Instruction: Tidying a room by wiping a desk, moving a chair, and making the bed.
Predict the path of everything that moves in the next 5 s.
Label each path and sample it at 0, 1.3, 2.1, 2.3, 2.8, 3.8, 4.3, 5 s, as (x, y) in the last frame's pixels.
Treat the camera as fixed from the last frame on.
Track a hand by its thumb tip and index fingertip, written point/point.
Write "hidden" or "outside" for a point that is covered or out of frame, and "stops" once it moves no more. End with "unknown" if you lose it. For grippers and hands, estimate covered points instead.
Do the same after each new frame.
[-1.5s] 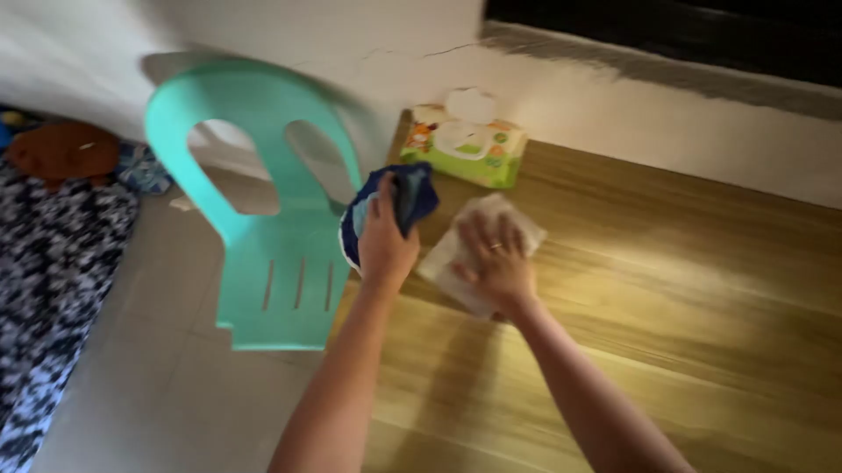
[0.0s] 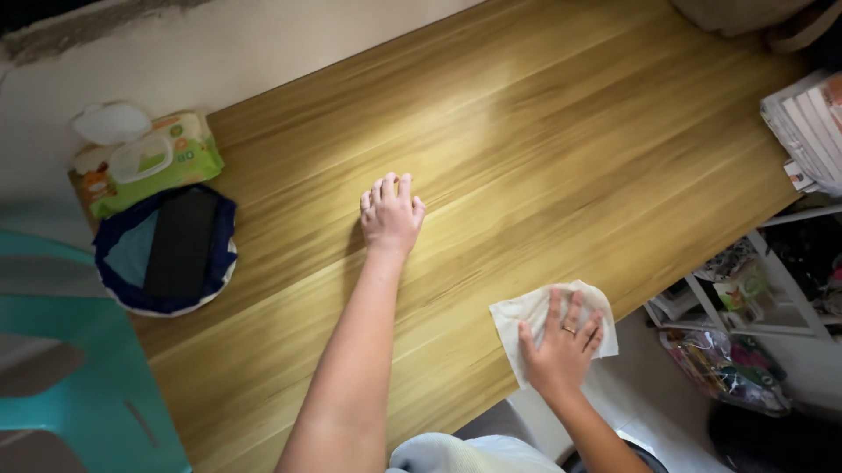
white wet wipe: (553, 332) (372, 185) (631, 314) (592, 297) (450, 229) (559, 206) (610, 225) (649, 361)
left hand: (417, 200)/(406, 177) (421, 173)/(403, 140) (668, 349)/(680, 306) (645, 337)/(657, 298) (500, 227)/(490, 194) (606, 213)/(600, 178) (660, 243)/(664, 205) (700, 417)/(703, 384)
right hand: (521, 325)/(557, 291) (550, 221)/(543, 209) (688, 295)/(686, 279) (673, 289)/(672, 275) (609, 298)/(606, 283) (658, 276)/(659, 262) (713, 289)/(711, 277) (687, 293)/(686, 282)

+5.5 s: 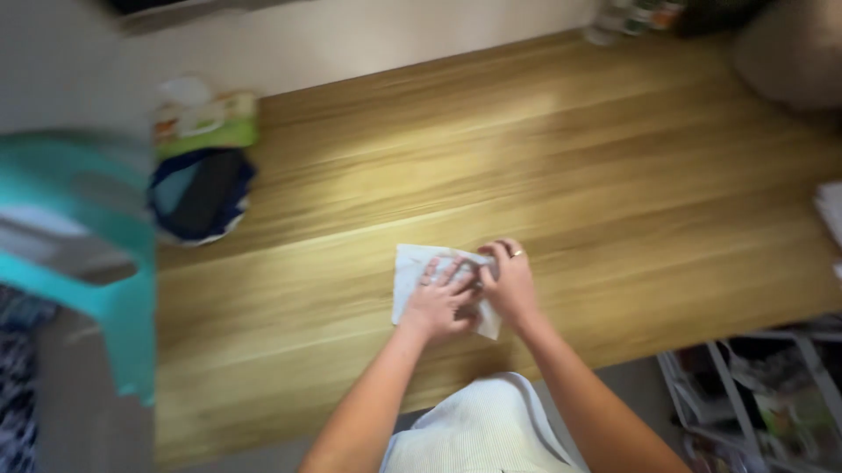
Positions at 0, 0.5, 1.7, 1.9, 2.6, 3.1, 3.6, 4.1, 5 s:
white wet wipe: (443, 288) (323, 269) (207, 239) (198, 241) (198, 241) (198, 241) (201, 236) (114, 212) (118, 204)
round blue cloth rag: (200, 194) (200, 194) (200, 194) (200, 194) (87, 135) (136, 140) (118, 132) (105, 179) (124, 130)
black smartphone: (208, 192) (208, 192) (132, 145) (128, 139) (144, 152) (164, 92) (54, 38) stops
left hand: (475, 320)/(480, 290) (350, 286)/(348, 248) (160, 224)/(153, 208) (139, 205)/(123, 185) (160, 178)/(135, 153) (184, 169)/(170, 157) (178, 212)/(172, 201) (59, 186)/(67, 180) (82, 165)/(88, 160)
right hand: (485, 266)/(485, 250) (357, 274)/(347, 242) (170, 160)/(160, 146) (141, 164)/(154, 147) (198, 158)/(230, 142) (227, 107)/(246, 107) (169, 167)/(158, 139) (143, 232)/(146, 208) (161, 175)/(155, 142)

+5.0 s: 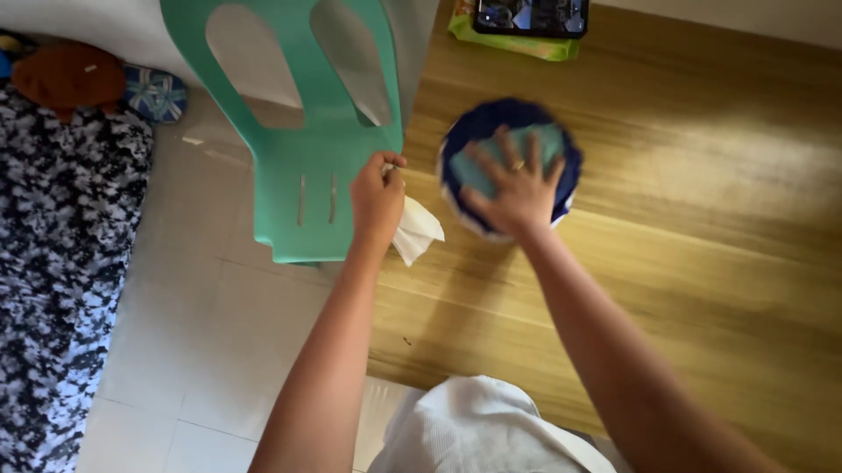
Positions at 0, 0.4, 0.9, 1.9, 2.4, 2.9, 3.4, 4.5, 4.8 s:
white wet wipe: (416, 229) (419, 237) (509, 280) (580, 283) (551, 181) (527, 123) (541, 119) (797, 369) (782, 384)
round blue cloth rag: (509, 168) (444, 202) (536, 299) (571, 267) (603, 163) (575, 85) (598, 64) (726, 447) (739, 441)
left hand: (394, 170)/(401, 164) (391, 175)/(400, 168) (474, 206)/(484, 203) (524, 207)/(535, 203) (503, 140)/(507, 135) (478, 113)/(482, 109) (491, 122)/(498, 110) (633, 243)/(662, 245) (620, 241)/(650, 235)
right hand: (464, 195)/(472, 147) (405, 241)/(400, 196) (497, 343)/(489, 302) (523, 304)/(535, 278) (543, 185)/(552, 136) (518, 106)/(526, 61) (554, 71)/(563, 29) (662, 440)/(696, 405) (663, 425)/(706, 386)

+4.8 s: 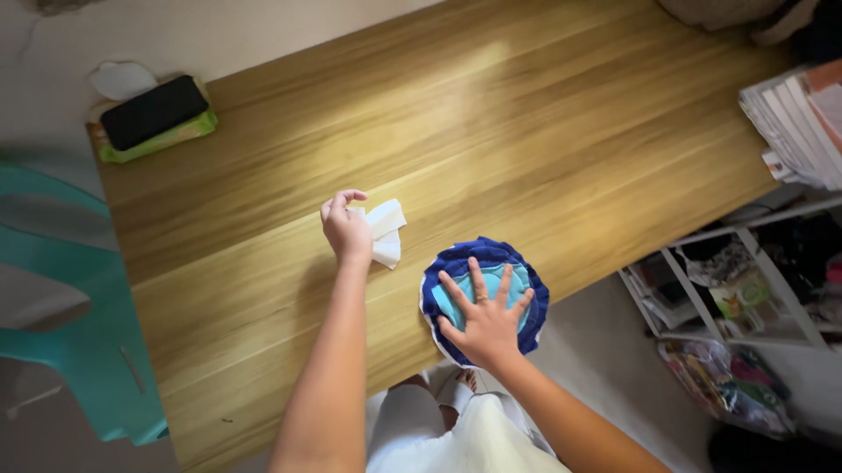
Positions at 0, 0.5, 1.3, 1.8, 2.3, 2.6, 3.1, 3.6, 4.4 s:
white wet wipe: (383, 231) (301, 229) (272, 172) (286, 197) stops
round blue cloth rag: (484, 301) (419, 224) (405, 130) (501, 242) (578, 285) (536, 253) (448, 157) (422, 131) (546, 224)
left hand: (347, 212)/(361, 198) (270, 227)/(260, 220) (296, 205)/(255, 197) (418, 182)/(395, 161) (594, 290)/(589, 260) (560, 283)/(540, 226) (471, 183)/(444, 126) (440, 151)/(413, 108) (564, 257)/(553, 205)
right hand: (440, 322)/(442, 276) (379, 246)/(378, 202) (374, 149)/(372, 115) (467, 262)/(470, 222) (582, 268)/(583, 240) (533, 244)/(524, 221) (439, 144)/(436, 118) (415, 109)/(410, 94) (554, 228)/(551, 202)

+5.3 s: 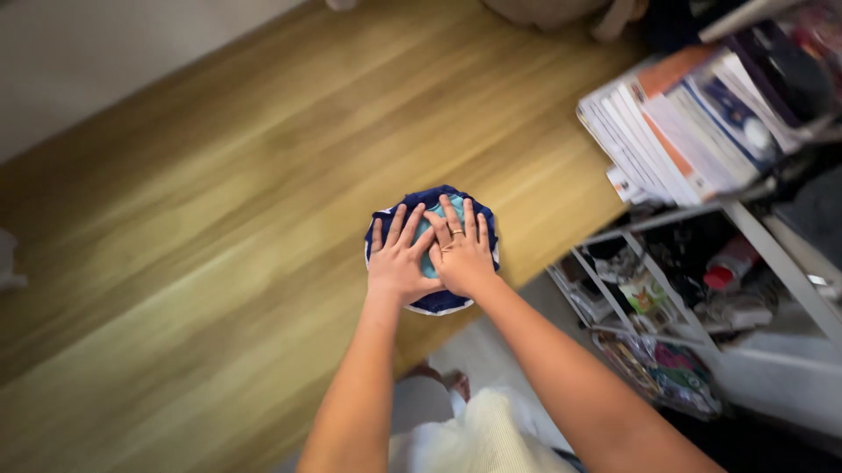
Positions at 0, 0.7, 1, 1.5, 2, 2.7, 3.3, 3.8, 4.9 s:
round blue cloth rag: (432, 250) (305, 134) (267, 115) (280, 137) (383, 177) (531, 205) (531, 218) (595, 247) (456, 232)
left hand: (449, 280)/(438, 222) (326, 163)/(307, 111) (289, 140)/(268, 89) (305, 165)/(286, 118) (407, 206)/(394, 154) (550, 225)/(550, 183) (541, 276)/(527, 228) (619, 305)/(597, 259) (352, 267)/(353, 262)
right hand: (434, 245)/(430, 210) (307, 129)/(302, 101) (262, 104)/(257, 78) (278, 135)/(275, 109) (395, 177)/(389, 152) (542, 198)/(545, 176) (523, 234)/(528, 202) (600, 264)/(599, 238) (437, 249)/(444, 209)

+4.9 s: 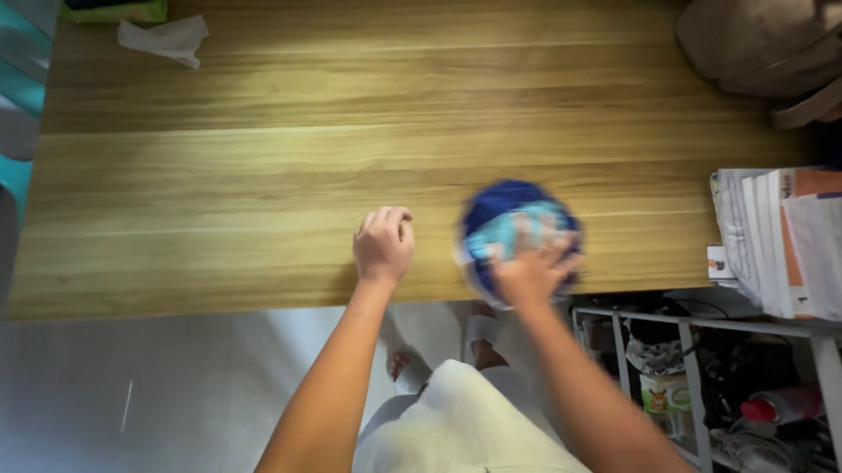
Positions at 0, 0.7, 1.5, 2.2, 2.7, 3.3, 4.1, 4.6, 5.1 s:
white wet wipe: (166, 38) (166, 38) (166, 38) (166, 38) (166, 38) (166, 38) (166, 38) outside outside
round blue cloth rag: (520, 242) (501, 226) (490, 67) (128, 210) outside (13, 128) (24, 78) (68, 68) (68, 68)
left hand: (402, 222)/(406, 217) (437, 193)/(439, 182) (232, 170)/(230, 156) (24, 210)/(18, 196) outside outside outside (10, 148)/outside (83, 147)/(61, 117)
right hand: (492, 249)/(520, 213) (475, 256)/(477, 208) (454, 59)/(482, 32) (100, 267)/(54, 209) outside outside outside (150, 43)/(148, 25) (136, 57)/(116, 22)

